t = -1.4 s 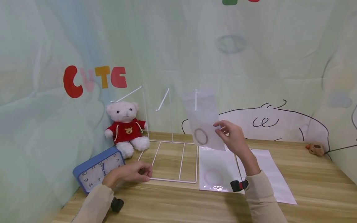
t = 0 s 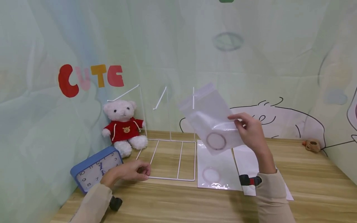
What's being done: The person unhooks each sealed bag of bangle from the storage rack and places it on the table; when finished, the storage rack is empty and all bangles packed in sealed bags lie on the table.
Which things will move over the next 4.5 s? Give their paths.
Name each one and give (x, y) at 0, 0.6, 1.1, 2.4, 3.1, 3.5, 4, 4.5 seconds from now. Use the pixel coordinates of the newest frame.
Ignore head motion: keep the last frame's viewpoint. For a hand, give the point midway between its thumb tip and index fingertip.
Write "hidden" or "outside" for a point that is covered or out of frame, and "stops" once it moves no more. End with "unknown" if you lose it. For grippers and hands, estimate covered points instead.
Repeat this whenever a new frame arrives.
sealed plastic bag with dark bangle: (211, 119) (214, 123) (216, 126) (221, 130) (230, 128) (251, 123) (274, 125) (287, 127)
right hand: (225, 120) (228, 120) (230, 123) (236, 127) (249, 126) (274, 124) (297, 125) (309, 126)

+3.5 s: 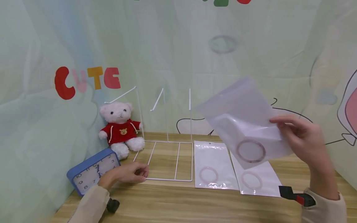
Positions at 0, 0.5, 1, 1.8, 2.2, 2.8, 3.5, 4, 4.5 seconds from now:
sealed plastic bag with dark bangle: (246, 123) (268, 124) (280, 127) (298, 136) (301, 146) (302, 159) (303, 166) (301, 170) (299, 172)
right hand: (267, 124) (290, 125) (301, 126) (313, 135) (313, 144) (314, 155) (317, 166) (313, 172) (310, 170)

